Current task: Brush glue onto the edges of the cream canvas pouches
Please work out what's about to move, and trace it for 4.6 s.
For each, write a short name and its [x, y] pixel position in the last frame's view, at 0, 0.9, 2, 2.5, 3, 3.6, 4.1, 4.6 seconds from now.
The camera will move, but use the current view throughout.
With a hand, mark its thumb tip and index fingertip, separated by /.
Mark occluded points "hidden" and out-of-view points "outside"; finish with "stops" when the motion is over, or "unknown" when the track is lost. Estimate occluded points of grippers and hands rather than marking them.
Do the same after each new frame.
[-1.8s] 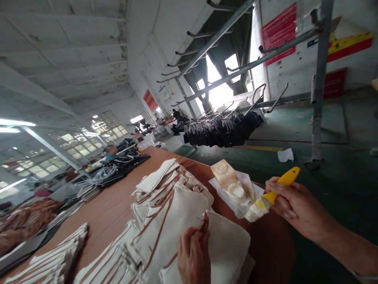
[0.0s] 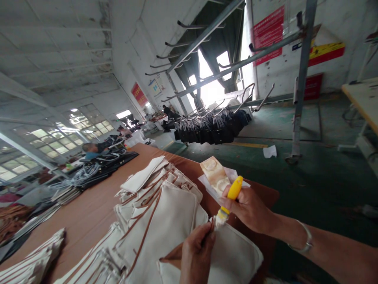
yellow-handled glue brush: [229, 202] [251, 243] [291, 200] [269, 169] [229, 180] [235, 188] [219, 212] [219, 216]
cream pouch with brown zipper: [224, 256] outside [211, 269] [179, 266] [194, 252] [196, 270] [212, 278] [220, 278]
left hand: [216, 234]/[219, 230] [221, 273]/[227, 266] [192, 226]/[190, 228] [106, 283]/[119, 278] [171, 247]/[174, 245] [183, 247]/[185, 248] [194, 260]/[196, 255] [201, 262]/[204, 255]
right hand: [220, 198]/[225, 205] [242, 245]/[252, 252] [285, 187]/[290, 198] [268, 162]/[266, 168] [224, 181]/[225, 183] [235, 191]/[234, 192] [213, 206]/[218, 213] [208, 217]/[213, 223]

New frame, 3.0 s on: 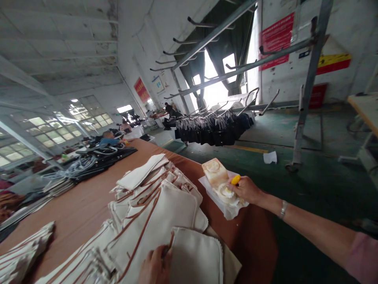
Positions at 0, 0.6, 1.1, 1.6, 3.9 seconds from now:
yellow-handled glue brush: [233, 184] [240, 193] [227, 220] [230, 226] hidden
cream pouch with brown zipper: [192, 259] [194, 280] outside outside outside
left hand: [167, 251]/[170, 249] [181, 253]/[182, 254] [195, 272]/[196, 265] [203, 274]/[206, 266] [123, 270]/[124, 260]
right hand: [228, 184]/[229, 187] [239, 196]/[238, 196] [221, 213]/[226, 220] [217, 225]/[222, 233] unknown

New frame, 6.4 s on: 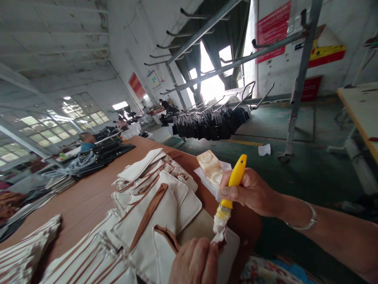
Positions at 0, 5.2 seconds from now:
cream pouch with brown zipper: [198, 256] outside

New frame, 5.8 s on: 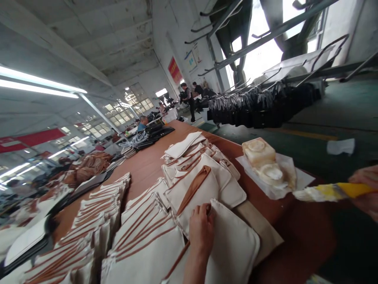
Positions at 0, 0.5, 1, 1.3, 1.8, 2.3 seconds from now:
yellow-handled glue brush: hidden [306, 189] [261, 194] [254, 200] [255, 198] [267, 200]
cream pouch with brown zipper: [227, 246] [228, 243] [234, 247] [242, 256] [249, 259] [248, 271]
left hand: [211, 214]/[211, 208] [215, 208]/[211, 210] [220, 214]/[223, 217] [229, 226]/[231, 228] [238, 232]/[239, 237] [253, 253]/[255, 254]

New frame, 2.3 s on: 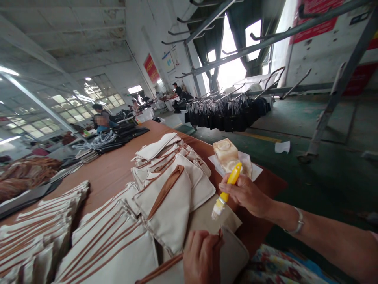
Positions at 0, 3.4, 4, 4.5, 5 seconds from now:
yellow-handled glue brush: [227, 192] [221, 171] [264, 169] [270, 161] [248, 156]
cream pouch with brown zipper: [216, 262] [117, 215] hidden hidden hidden
cream pouch with brown strap: [166, 205] [166, 205] [173, 203] [181, 194] [196, 193]
left hand: [217, 241]/[219, 242] [144, 188]/[145, 187] [167, 188]/[169, 195] [175, 184]/[176, 189] [178, 188]/[180, 179]
right hand: [219, 185]/[225, 193] [219, 164]/[223, 175] [262, 161]/[260, 167] [266, 156]/[266, 162] [243, 156]/[243, 159]

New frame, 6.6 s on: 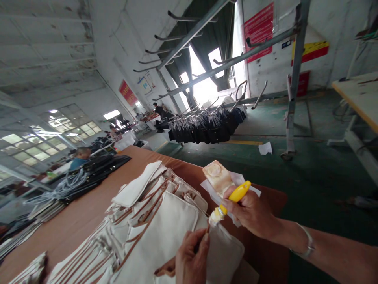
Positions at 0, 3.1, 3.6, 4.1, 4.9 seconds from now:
yellow-handled glue brush: [230, 204] [254, 199] [218, 212] [218, 212] [225, 245]
cream pouch with brown strap: [216, 256] outside stops
cream pouch with brown trim: [164, 235] [182, 277] outside outside outside
left hand: [210, 234]/[210, 232] [173, 231]/[173, 232] [194, 246]/[195, 250] [205, 259]/[205, 262] outside
right hand: [223, 200]/[226, 204] [250, 193]/[250, 199] [213, 204]/[217, 211] [209, 211]/[213, 218] [218, 241]/[228, 249]

